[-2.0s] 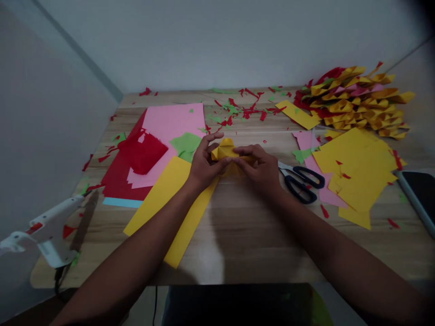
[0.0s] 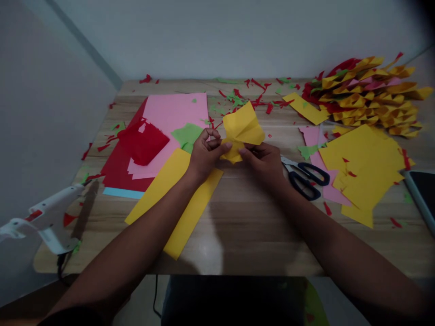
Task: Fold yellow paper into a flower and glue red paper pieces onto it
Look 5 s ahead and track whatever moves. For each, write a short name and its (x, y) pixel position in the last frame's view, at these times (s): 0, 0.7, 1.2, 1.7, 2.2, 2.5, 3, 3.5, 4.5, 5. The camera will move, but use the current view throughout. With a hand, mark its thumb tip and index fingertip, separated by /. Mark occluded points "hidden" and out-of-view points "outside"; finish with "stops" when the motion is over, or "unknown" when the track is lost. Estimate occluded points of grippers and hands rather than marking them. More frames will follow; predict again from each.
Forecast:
folded yellow paper flower piece: (241, 131) (240, 139) (241, 140) (245, 135) (249, 137) (249, 137) (248, 139) (251, 138) (250, 143) (250, 138)
left hand: (233, 146)/(216, 141) (234, 148)/(219, 135) (237, 151)/(224, 136) (234, 144)/(225, 134) (238, 153)/(227, 135) (237, 155)/(227, 136) (237, 156)/(227, 137) (238, 152)/(231, 149) (240, 155)/(233, 156) (235, 148)/(230, 144)
right hand: (239, 151)/(237, 150) (233, 155)/(235, 158) (234, 155)/(240, 162) (239, 151)/(243, 160) (242, 148)/(244, 154) (241, 148)/(241, 146) (240, 149)/(239, 149) (240, 148)/(241, 148) (240, 152)/(237, 147) (240, 151)/(244, 157)

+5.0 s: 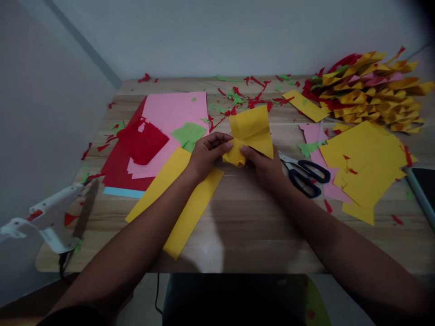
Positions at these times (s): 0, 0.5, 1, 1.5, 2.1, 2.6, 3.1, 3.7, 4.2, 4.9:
folded yellow paper flower piece: (249, 135) (245, 135) (243, 130) (235, 134) (241, 130) (253, 132) (239, 131) (241, 129) (237, 140) (233, 151)
left hand: (233, 146)/(229, 141) (238, 154)/(228, 144) (236, 147)/(229, 137) (233, 147)/(229, 133) (234, 146)/(231, 137) (233, 142)/(222, 134) (235, 147)/(219, 143) (234, 149)/(234, 145) (228, 137)/(216, 119) (221, 133)/(219, 125)
right hand: (239, 148)/(243, 154) (238, 150)/(233, 145) (234, 151)/(236, 147) (233, 150)/(242, 159) (236, 149)/(244, 157) (237, 148)/(245, 154) (248, 141)/(263, 133) (238, 149)/(233, 140) (240, 144)/(254, 120) (237, 147)/(245, 128)

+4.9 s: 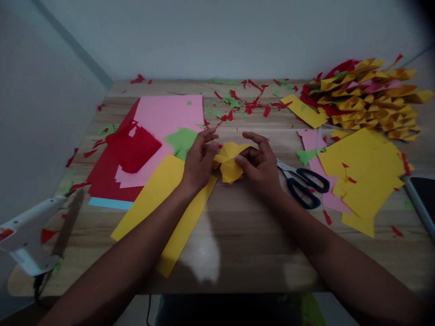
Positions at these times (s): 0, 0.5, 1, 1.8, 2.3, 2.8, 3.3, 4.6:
folded yellow paper flower piece: (230, 159) (228, 158) (226, 155) (225, 164) (240, 146) (239, 154) (242, 163) (250, 166)
left hand: (217, 141)/(215, 131) (230, 155)/(216, 127) (232, 154)/(220, 137) (228, 148)/(220, 142) (237, 165)/(238, 153) (234, 161)/(232, 160) (239, 163)/(235, 163) (242, 172)/(244, 174)
right hand: (234, 156)/(243, 136) (233, 158)/(239, 138) (232, 157)/(243, 136) (238, 167)/(240, 180) (236, 162)/(231, 168) (229, 167)/(235, 184) (231, 171)/(234, 179) (253, 143)/(254, 155)

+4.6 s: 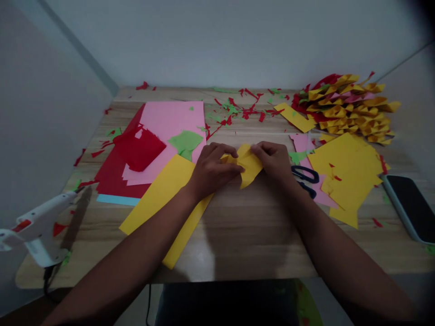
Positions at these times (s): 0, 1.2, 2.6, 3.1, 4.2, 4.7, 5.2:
folded yellow paper flower piece: (247, 165) (247, 175) (241, 168) (232, 161) (235, 164) stops
left hand: (241, 169)/(242, 171) (239, 167)/(230, 173) (234, 154)/(235, 146) (238, 159)/(229, 148) unknown
right hand: (250, 144)/(251, 155) (240, 158)/(245, 162) (243, 150)/(247, 154) (245, 152)/(243, 151) (257, 147)/(252, 143) (253, 150)/(249, 146) (250, 151)/(247, 155)

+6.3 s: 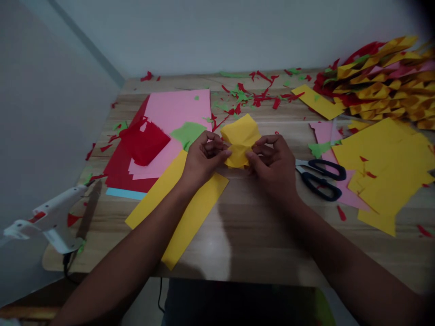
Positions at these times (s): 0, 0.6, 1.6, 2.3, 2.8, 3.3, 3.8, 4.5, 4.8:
folded yellow paper flower piece: (239, 140) (239, 139) (239, 136) (240, 153) (239, 154) (237, 153) stops
rectangular yellow paper sheet: (175, 199) (175, 199) (175, 199) (183, 201) (166, 181) (157, 146) (151, 144) (163, 151) (163, 151)
ragged red crepe paper: (145, 142) (145, 142) (145, 142) (145, 142) hidden hidden hidden (131, 135) (119, 134)
black-handled scissors: (315, 175) (315, 175) (315, 175) (315, 175) (315, 175) (315, 175) (315, 175) (315, 175) (307, 173)
left hand: (232, 153)/(220, 145) (235, 156)/(212, 148) (228, 148)/(210, 142) (172, 185)/(164, 170) (132, 167)/(124, 175) (117, 124)/(111, 128) (197, 147)/(192, 138) (135, 139)/(130, 130) (122, 124)/(113, 124)
right hand: (246, 154)/(258, 148) (246, 153)/(263, 154) (243, 153)/(250, 167) (245, 157)/(253, 172) (244, 159)/(247, 171) (243, 158)/(245, 171) (242, 155)/(247, 172) (257, 148)/(257, 153) (300, 164)/(293, 152)

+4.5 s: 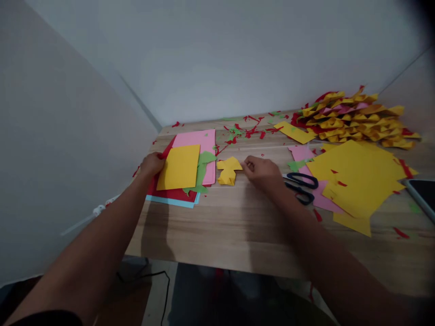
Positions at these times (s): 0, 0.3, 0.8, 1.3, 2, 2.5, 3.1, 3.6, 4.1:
ragged red crepe paper: (162, 159) (156, 159) (137, 112) (190, 163) (227, 225) (235, 247) (207, 221) (211, 232) (212, 236)
black-handled scissors: (297, 185) (287, 182) (285, 178) (282, 177) (278, 167) (270, 213) (304, 258) (309, 322) (293, 311)
left hand: (164, 162)/(162, 156) (159, 152)/(153, 152) (114, 91)/(112, 95) (175, 134)/(181, 143) (207, 209)/(209, 203) (209, 237)/(222, 231) (235, 242)/(242, 241) (249, 246)/(248, 232) (251, 251)/(254, 240)
right hand: (244, 163)/(245, 168) (282, 176)/(278, 167) (288, 189)/(279, 168) (287, 180)/(280, 163) (282, 170)/(281, 159) (272, 225)/(270, 201) (301, 273)/(300, 238) outside/(293, 306) (274, 305)/(278, 291)

